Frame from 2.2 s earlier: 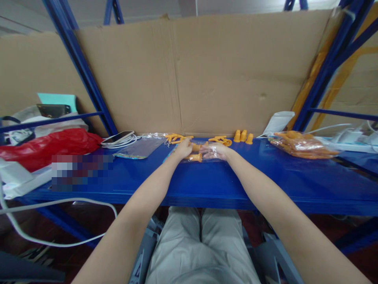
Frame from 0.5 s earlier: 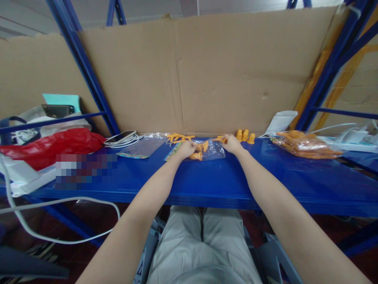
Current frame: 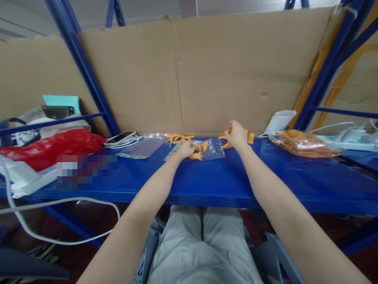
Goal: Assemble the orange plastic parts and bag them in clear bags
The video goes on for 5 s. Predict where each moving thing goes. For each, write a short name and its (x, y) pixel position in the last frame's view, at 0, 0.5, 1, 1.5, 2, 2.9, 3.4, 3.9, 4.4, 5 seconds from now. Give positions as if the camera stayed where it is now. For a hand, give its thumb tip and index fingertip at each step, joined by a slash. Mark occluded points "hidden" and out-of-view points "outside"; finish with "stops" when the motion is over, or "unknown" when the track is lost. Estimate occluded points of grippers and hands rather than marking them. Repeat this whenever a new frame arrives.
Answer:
orange Y-shaped plastic part: (229, 136) (228, 137) (226, 141) (211, 147) (210, 149) (210, 148) (204, 148) (199, 149) (196, 149) (195, 149)
left hand: (193, 146)/(194, 149) (194, 146)/(194, 150) (193, 145)/(194, 149) (194, 144)/(195, 148) (182, 141)/(184, 143) stops
right hand: (228, 130)/(227, 123) (225, 137)/(226, 137) (228, 142)/(227, 141) (218, 149)/(215, 151) (215, 151)/(213, 154) (211, 152)/(208, 151) (210, 151)/(206, 150) (211, 152)/(204, 149) (209, 152)/(212, 153) (205, 151)/(212, 150)

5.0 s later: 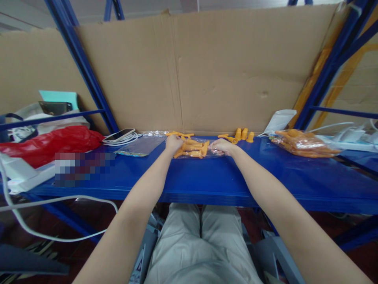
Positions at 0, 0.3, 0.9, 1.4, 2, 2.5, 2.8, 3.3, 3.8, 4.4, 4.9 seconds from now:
orange Y-shaped plastic part: (227, 138) (227, 138) (227, 138) (227, 137) (226, 143) (226, 143) (226, 144) (230, 142) (228, 137) (212, 146) (209, 147)
left hand: (181, 141)/(182, 143) (181, 141)/(182, 143) (183, 139)/(186, 139) (188, 138)/(190, 139) (188, 139)/(190, 140) (188, 139)/(191, 139) (188, 139)/(191, 139) (188, 138)/(191, 139) (187, 139)/(189, 139) (183, 140)/(182, 142) (182, 140)/(181, 141)
right hand: (204, 149)/(211, 149) (208, 147)/(211, 148) (209, 148)/(212, 150) (230, 141)/(228, 136) (224, 145)/(222, 142) unknown

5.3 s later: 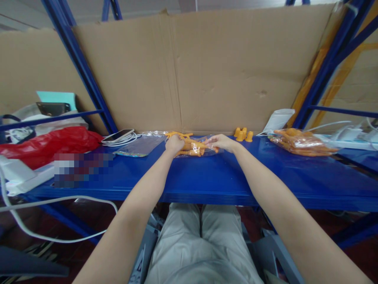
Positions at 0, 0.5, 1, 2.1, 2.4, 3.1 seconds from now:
orange Y-shaped plastic part: (204, 145) (202, 146) (200, 146) (195, 146) stops
right hand: (208, 146)/(206, 145) (208, 144)/(206, 137) (209, 144)/(208, 139) (205, 149)/(204, 147) (202, 149)/(203, 148) (202, 150)/(206, 152)

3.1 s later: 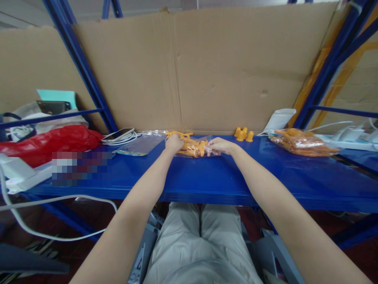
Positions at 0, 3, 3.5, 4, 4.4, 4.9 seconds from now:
clear plastic bag with colorful header: (197, 148) (214, 154) (212, 154) stops
left hand: (182, 139)/(181, 139) (198, 142)/(196, 140) (196, 144)/(195, 143) unknown

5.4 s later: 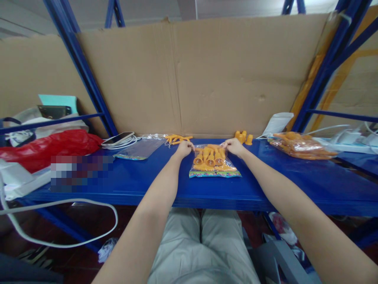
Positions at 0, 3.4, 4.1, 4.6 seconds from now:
left hand: (188, 149)/(194, 151) (209, 149)/(210, 150) (211, 149)/(210, 143) unknown

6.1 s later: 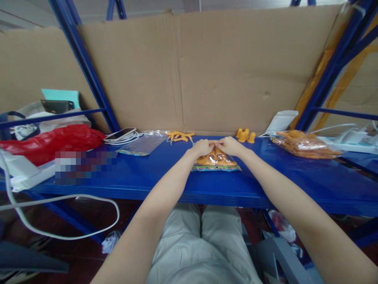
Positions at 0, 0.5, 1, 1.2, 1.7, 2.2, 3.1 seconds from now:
left hand: (213, 145)/(215, 144) (212, 145)/(212, 150) (214, 145)/(211, 148) (213, 146)/(213, 150) (216, 145)/(215, 149) (215, 145)/(218, 149) (211, 136)/(213, 143)
right hand: (216, 144)/(216, 149) (215, 145)/(213, 151) (216, 145)/(215, 151) (221, 139)/(218, 141) (219, 141)/(227, 148) (217, 143)/(218, 150) (213, 147)/(213, 148)

